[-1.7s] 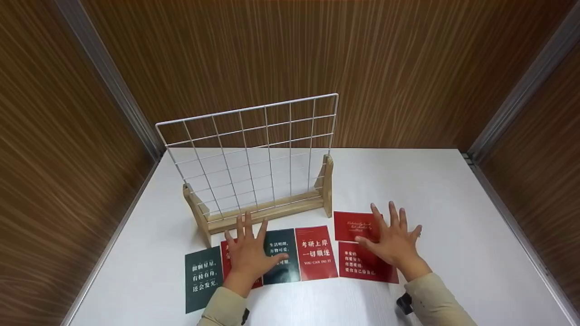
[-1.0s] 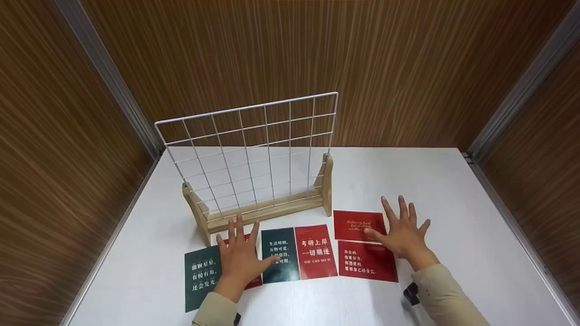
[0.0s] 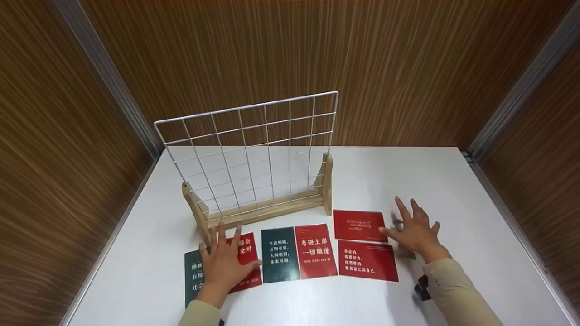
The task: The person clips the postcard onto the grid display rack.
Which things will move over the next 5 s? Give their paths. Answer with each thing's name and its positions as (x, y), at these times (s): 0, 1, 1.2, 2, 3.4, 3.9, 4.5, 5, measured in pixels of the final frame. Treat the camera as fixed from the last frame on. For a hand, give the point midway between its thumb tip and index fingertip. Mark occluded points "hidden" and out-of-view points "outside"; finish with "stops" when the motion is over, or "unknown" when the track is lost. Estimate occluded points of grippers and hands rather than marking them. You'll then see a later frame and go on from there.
left hand: (255, 241) (240, 244) (237, 245) (229, 245) (203, 245) (199, 253) (195, 256) (195, 257)

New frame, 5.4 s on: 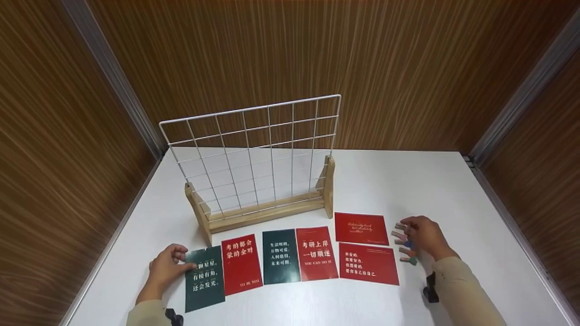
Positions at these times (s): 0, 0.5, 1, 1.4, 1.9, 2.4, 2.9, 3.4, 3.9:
dark green postcard with white text: (205, 278) (204, 278) (203, 274) (204, 267) (209, 261) (214, 254) (220, 243) (227, 229) (243, 213)
wooden clip with white heart: (401, 225) (401, 222) (400, 218) (399, 215) (398, 211) (396, 205) (393, 197) (389, 185) (387, 175)
left hand: (197, 256) (196, 255) (195, 254) (194, 248) (200, 241) (206, 233) (210, 223) (215, 208) (232, 194)
right hand: (407, 224) (407, 220) (404, 218) (404, 215) (401, 210) (399, 204) (398, 197) (394, 180) (389, 170)

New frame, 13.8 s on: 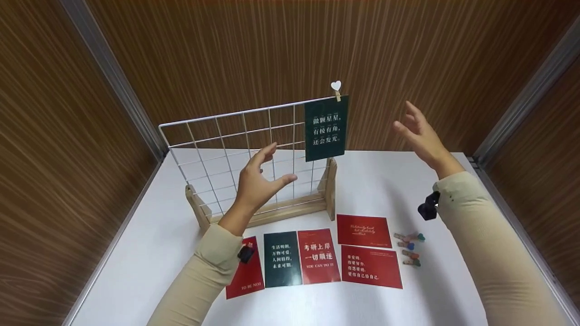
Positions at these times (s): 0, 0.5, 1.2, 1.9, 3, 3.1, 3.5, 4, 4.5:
left hand: (291, 157) (279, 180) (263, 206) (245, 226) (236, 241) (235, 242) (237, 246) stops
right hand: (406, 112) (409, 135) (408, 173) (417, 206) (423, 230) (423, 231) (423, 234) stops

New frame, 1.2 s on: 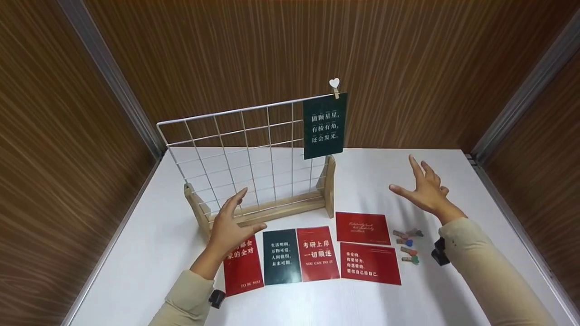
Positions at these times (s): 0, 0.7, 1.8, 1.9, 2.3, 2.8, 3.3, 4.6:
left hand: (262, 204) (244, 224) (235, 239) stops
right hand: (407, 170) (415, 203) (422, 227) (422, 228) (422, 231) (422, 234) (420, 234) (423, 225)

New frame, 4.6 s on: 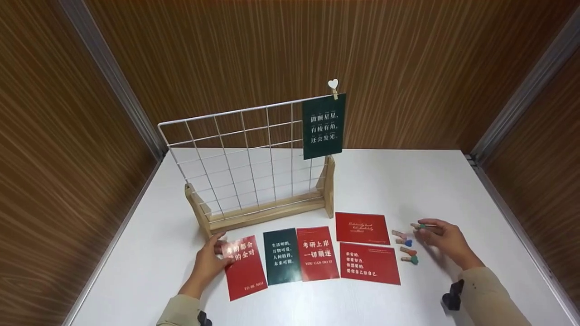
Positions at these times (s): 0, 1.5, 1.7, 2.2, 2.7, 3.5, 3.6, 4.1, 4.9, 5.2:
red postcard with white text: (244, 267) (250, 257) (252, 247) (263, 222) (270, 206) (281, 192) (282, 190) (286, 179) (288, 166) (289, 161)
wooden clip with green heart: (420, 225) (420, 212) (417, 206) (414, 192) (409, 177) (398, 151) (395, 147) (385, 131) (360, 110) (354, 102)
left hand: (235, 243) (240, 236) (242, 228) (251, 202) (258, 185) (270, 171) (271, 168) (275, 159) (276, 145) (277, 140)
right hand: (423, 225) (423, 205) (422, 200) (420, 190) (415, 174) (403, 149) (402, 145) (393, 128) (369, 106) (364, 98)

